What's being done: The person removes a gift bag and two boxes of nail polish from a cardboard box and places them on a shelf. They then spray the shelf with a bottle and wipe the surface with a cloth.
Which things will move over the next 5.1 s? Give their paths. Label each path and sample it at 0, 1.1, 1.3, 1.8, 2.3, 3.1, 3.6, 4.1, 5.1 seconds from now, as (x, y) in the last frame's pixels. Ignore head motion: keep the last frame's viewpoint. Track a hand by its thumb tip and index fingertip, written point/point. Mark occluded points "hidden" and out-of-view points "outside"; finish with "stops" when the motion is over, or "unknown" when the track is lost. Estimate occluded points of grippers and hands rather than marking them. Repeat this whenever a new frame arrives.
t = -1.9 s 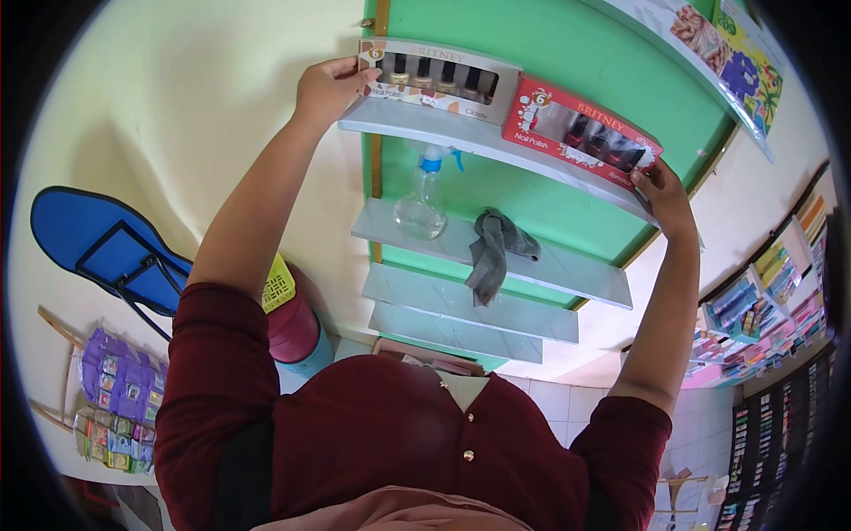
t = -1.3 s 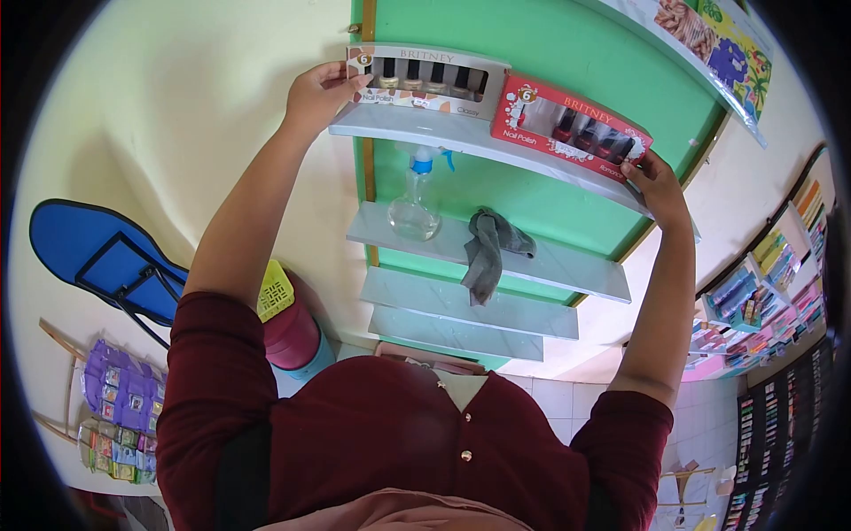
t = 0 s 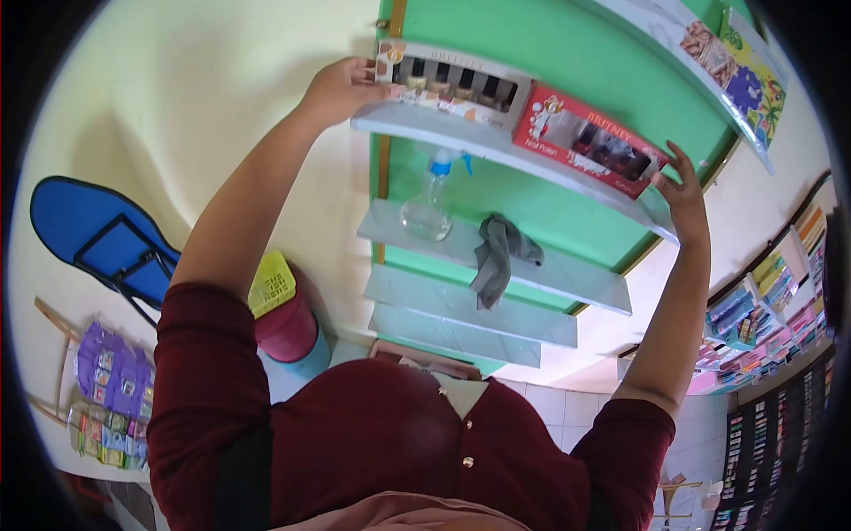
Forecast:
left hand: (396, 90)/(379, 70) (386, 104)/(389, 92) (387, 103)/(388, 95) (377, 51)/(368, 32) (534, 134)/(512, 108) (516, 135)/(502, 122) (522, 140)/(505, 123) (506, 141)/(493, 118) (402, 445)/(394, 441)
right hand: (649, 171)/(658, 152) (514, 80)/(505, 57) (517, 85)/(507, 60) (608, 89)/(610, 71) (641, 192)/(643, 182) (637, 194)/(638, 186) (636, 193)/(638, 181) (663, 214)/(670, 202) (511, 443)/(513, 439)

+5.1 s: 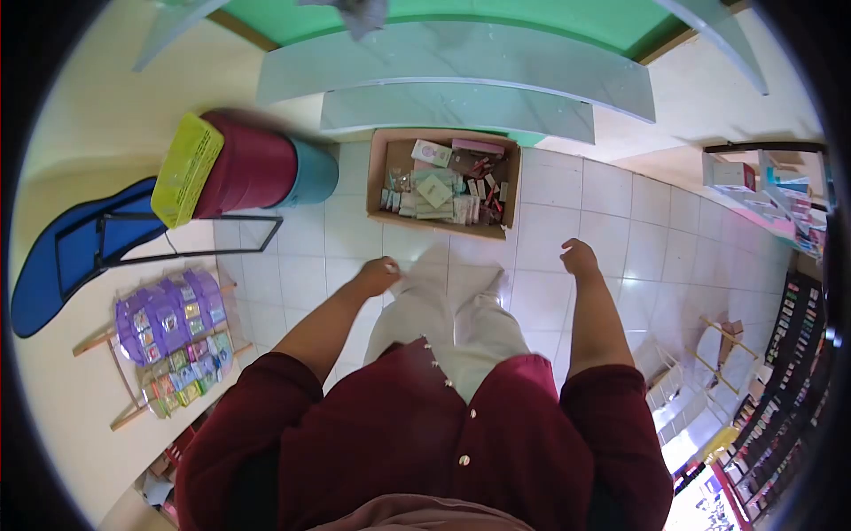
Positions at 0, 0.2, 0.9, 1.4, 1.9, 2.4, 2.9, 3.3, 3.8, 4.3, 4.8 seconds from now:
white and pink nail polish box: (477, 147) (477, 147) (477, 147) (477, 147) (477, 147) (477, 147) (477, 147) (478, 147) (473, 152) (463, 163) (465, 184)
stack of pale green striped packets: (432, 194) (432, 194) (433, 196) (409, 187) (401, 179) (403, 183) (407, 186) (401, 173) stops
clear plastic eyelash packs: (465, 208) (465, 208) (463, 204) (446, 205) (446, 207) (458, 215) (453, 205) stops
left hand: (404, 277)/(397, 270) (434, 244)/(428, 231) (428, 188)/(422, 193) (404, 178)/(406, 180) (390, 173)/(395, 177) (393, 174)/(396, 180) (419, 176)/(409, 171) (457, 157)/(445, 139) (454, 154)/(451, 141) (444, 153)/(438, 150) (433, 184)/(425, 172)
right hand: (560, 255)/(563, 250) (505, 221)/(508, 213) (444, 211)/(458, 203) (452, 204)/(456, 191) (456, 217)/(458, 200) (469, 220)/(464, 207) (456, 209)/(458, 192) (484, 159)/(500, 152) (490, 164)/(498, 158) (490, 167)/(495, 165) (517, 181)/(499, 178)

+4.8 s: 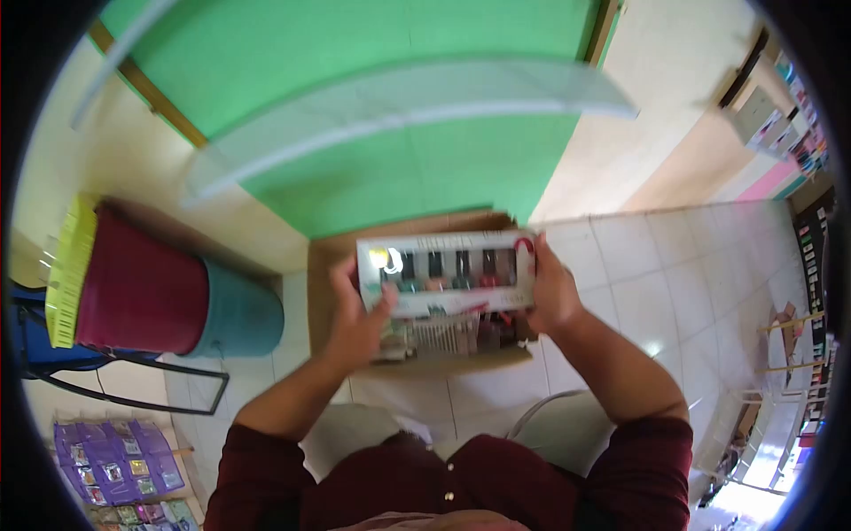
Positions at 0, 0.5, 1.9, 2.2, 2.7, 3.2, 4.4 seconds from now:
white and pink nail polish box: (445, 272) (555, 503) hidden hidden hidden hidden hidden
left hand: (381, 280)/(363, 263) outside/(159, 412) unknown
right hand: (541, 233)/(504, 243) (781, 295)/(722, 328) unknown

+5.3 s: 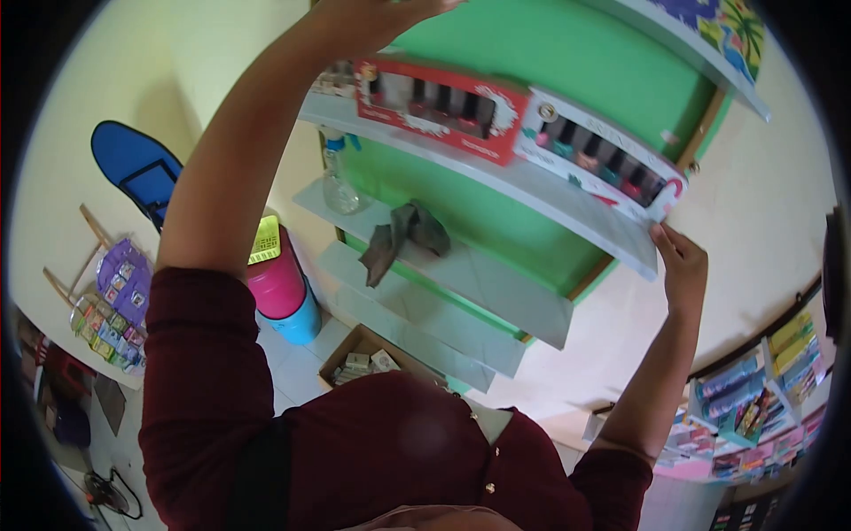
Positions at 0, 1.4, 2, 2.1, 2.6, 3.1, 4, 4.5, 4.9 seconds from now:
clear spray bottle with blue trigger: (338, 179) (338, 179) (338, 179) (338, 179) (338, 179) (338, 179) (298, 180) (279, 245) (291, 255)
gray cloth: (403, 235) (403, 235) (403, 235) (403, 235) (403, 235) (396, 240) (469, 301) (555, 342) (583, 357)
left hand: (456, 1)/outside (363, 111)/(359, 97) (364, 114)/(363, 100) (366, 113)/(362, 99) (362, 112)/(360, 95) (310, 166)/(291, 157) (298, 154)/(313, 143) (290, 214)/(297, 208) (309, 226)/(309, 222)
right hand: (655, 227)/(657, 227) (488, 175)/(516, 165) (488, 174)/(516, 166) (486, 173)/(516, 163) (489, 178)/(521, 164) (372, 251)/(389, 219) (443, 306)/(458, 290) (556, 347)/(551, 336) (589, 367)/(585, 355)

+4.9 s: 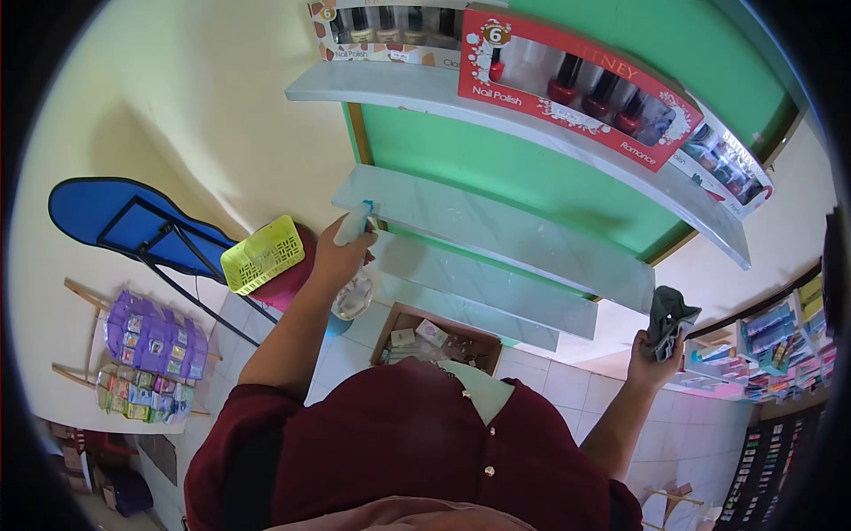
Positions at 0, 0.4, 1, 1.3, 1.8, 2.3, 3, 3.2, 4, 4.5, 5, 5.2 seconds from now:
clear spray bottle with blue trigger: (352, 275) (390, 285) (414, 224) (499, 236) (608, 261) (606, 272) (401, 282) (361, 282) (383, 238) stops
gray cloth: (668, 320) (680, 345) (663, 371) (658, 397) (637, 442) (629, 409) (596, 365) (581, 362) (508, 330) (459, 305) (456, 307) (429, 324)
left hand: (373, 236)/(371, 231) (405, 230)/(406, 228) (484, 212)/(461, 217) (569, 251)/(545, 245) (653, 290)/(642, 283) (661, 293)/(644, 287) (427, 293)/(447, 271) (376, 272)/(380, 254) (396, 240)/(378, 215) (427, 310)/(434, 284) (365, 326)/(379, 294) (376, 334)/(402, 306)
right hand: (682, 334)/(677, 323) (693, 358)/(690, 347) (677, 384)/(673, 374) (670, 410)/(666, 401) (648, 452)/(645, 447) (644, 417)/(639, 413) (613, 367)/(606, 364) (598, 362)/(592, 358) (539, 329)/(518, 306) (485, 316)/(503, 274) (519, 282)/(519, 284) (457, 268)/(455, 272)

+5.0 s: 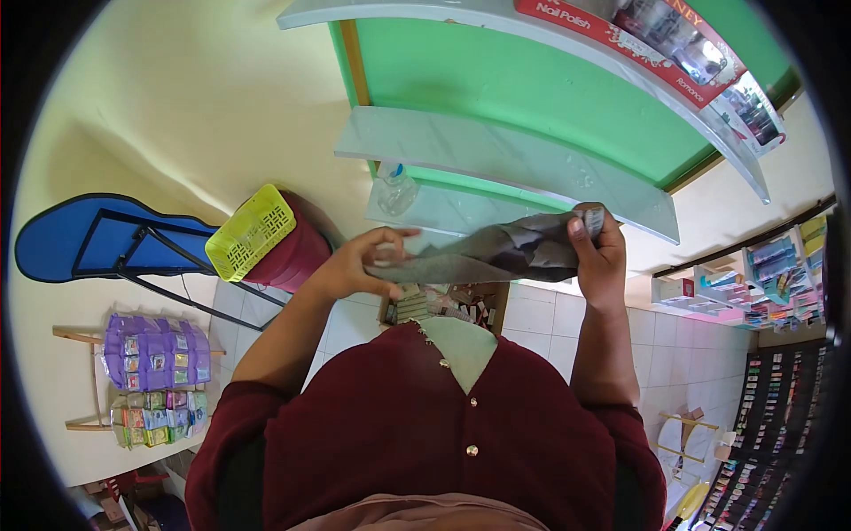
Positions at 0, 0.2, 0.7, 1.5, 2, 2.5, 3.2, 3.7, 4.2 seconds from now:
gray cloth: (503, 251) (470, 274) (411, 262) (431, 242) (420, 212) (435, 149) (444, 147) (445, 146) (458, 144)
left hand: (398, 288)/(409, 249) (413, 295)/(432, 258) (330, 269)/(343, 248) (393, 260)/(399, 255) (335, 206)/(340, 204) (368, 105)/(356, 99) (411, 153)/(381, 115) (401, 143)/(383, 109) (414, 142)/(396, 110)
right hand: (577, 216)/(573, 218) (512, 207)/(503, 211) (465, 270)/(475, 237) (444, 212)/(480, 194) (547, 199)/(545, 204) (539, 171)/(554, 143) (475, 176)/(499, 139) (473, 172)/(501, 134) (480, 175)/(507, 135)

